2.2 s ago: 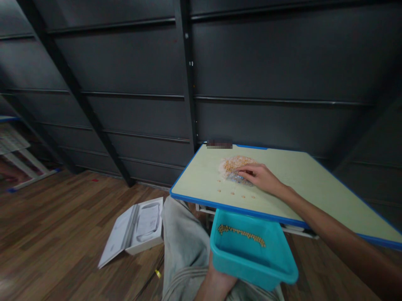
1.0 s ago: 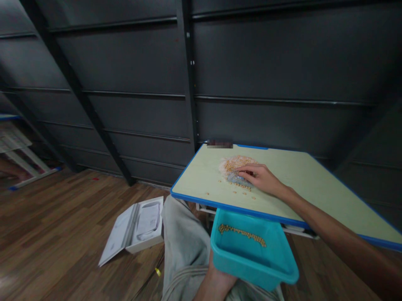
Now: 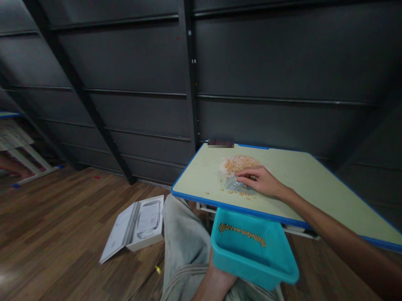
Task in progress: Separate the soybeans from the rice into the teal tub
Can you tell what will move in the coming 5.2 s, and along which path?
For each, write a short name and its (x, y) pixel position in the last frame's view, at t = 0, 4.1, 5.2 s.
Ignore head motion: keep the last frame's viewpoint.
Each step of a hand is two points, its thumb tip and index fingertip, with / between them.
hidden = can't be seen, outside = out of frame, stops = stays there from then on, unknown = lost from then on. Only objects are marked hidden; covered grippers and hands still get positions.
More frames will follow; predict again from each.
clear plastic protractor: (239, 186) (249, 190) (271, 194)
left hand: (236, 232)/(241, 233) (229, 225)/(244, 225) unknown
right hand: (239, 179)/(233, 178) (246, 185)/(245, 184) (268, 189)/(267, 186)

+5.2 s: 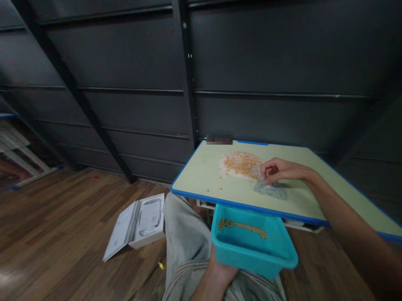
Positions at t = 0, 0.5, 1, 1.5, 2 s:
teal plastic tub: hidden (252, 240) (240, 237) (227, 234) (228, 232)
clear plastic protractor: (270, 189) (258, 198) (238, 175) (217, 179) (220, 180)
right hand: (268, 185)/(267, 182) (255, 192)/(252, 190) (237, 171)/(233, 171) (216, 172)/(212, 173) (219, 172)/(214, 173)

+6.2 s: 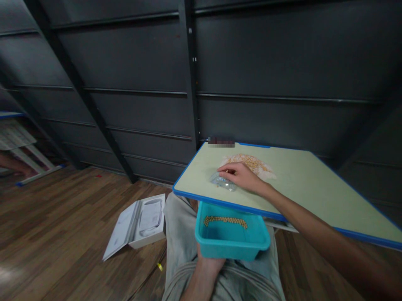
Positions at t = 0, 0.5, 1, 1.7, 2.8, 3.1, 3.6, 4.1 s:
clear plastic protractor: (223, 181) (222, 188) (227, 173) (233, 165) (255, 154) (246, 157) (241, 161) (240, 163)
right hand: (221, 174)/(217, 174) (220, 181)/(217, 183) (227, 167)/(222, 169) (236, 159)/(231, 160) (258, 149)/(254, 146) (251, 152)/(245, 149) (245, 157)/(241, 156) (245, 158)/(240, 157)

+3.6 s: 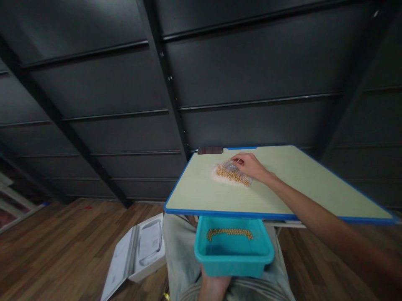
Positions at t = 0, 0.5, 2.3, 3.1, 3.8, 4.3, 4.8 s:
clear plastic protractor: (231, 166) (230, 168) (227, 171) (225, 176) (222, 183) (220, 187) (221, 184)
right hand: (234, 162)/(230, 162) (233, 163)/(229, 162) (229, 166)/(223, 166) (226, 170)/(221, 171) (221, 178)/(217, 178) stops

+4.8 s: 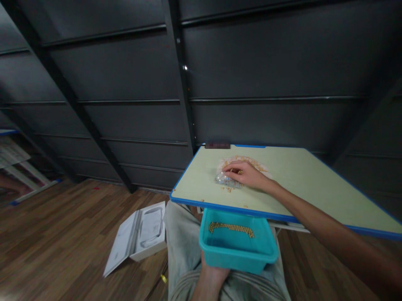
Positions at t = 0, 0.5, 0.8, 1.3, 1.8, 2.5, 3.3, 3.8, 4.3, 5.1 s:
teal plastic tub: (238, 240) (239, 240) (238, 240) (238, 240) (239, 240) (205, 242) (199, 236) (196, 232) (216, 234) (245, 238)
clear plastic protractor: (227, 179) (227, 184) (225, 186) (226, 199) (223, 178) (218, 173) (187, 189) (191, 187) (218, 189) (232, 157)
left hand: (216, 225)/(226, 222) (217, 225)/(224, 224) (216, 223)/(226, 220) (216, 224)/(225, 222) (216, 223)/(228, 219) (184, 239)/(195, 232) unknown
right hand: (227, 175)/(222, 174) (225, 179)/(220, 178) (224, 181)/(220, 180) (225, 193)/(221, 190) (225, 176)/(222, 174) (218, 167)/(216, 166) (185, 183)/(182, 182) (190, 182)/(187, 181) (217, 183)/(213, 181) (233, 154)/(229, 152)

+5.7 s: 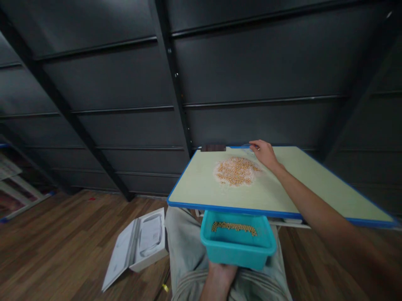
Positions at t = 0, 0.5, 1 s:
clear plastic protractor: (252, 154) (238, 154) (222, 177)
right hand: (251, 147)/(247, 143) (242, 150)/(238, 147) (221, 173)/(217, 171)

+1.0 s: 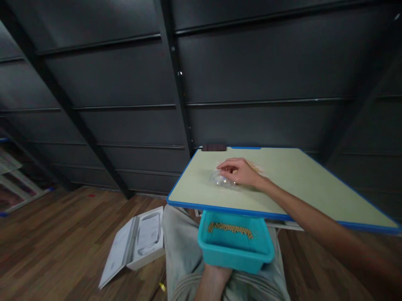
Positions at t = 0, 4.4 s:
clear plastic protractor: (223, 178) (222, 200)
right hand: (222, 174)/(218, 172) (219, 196)/(215, 192)

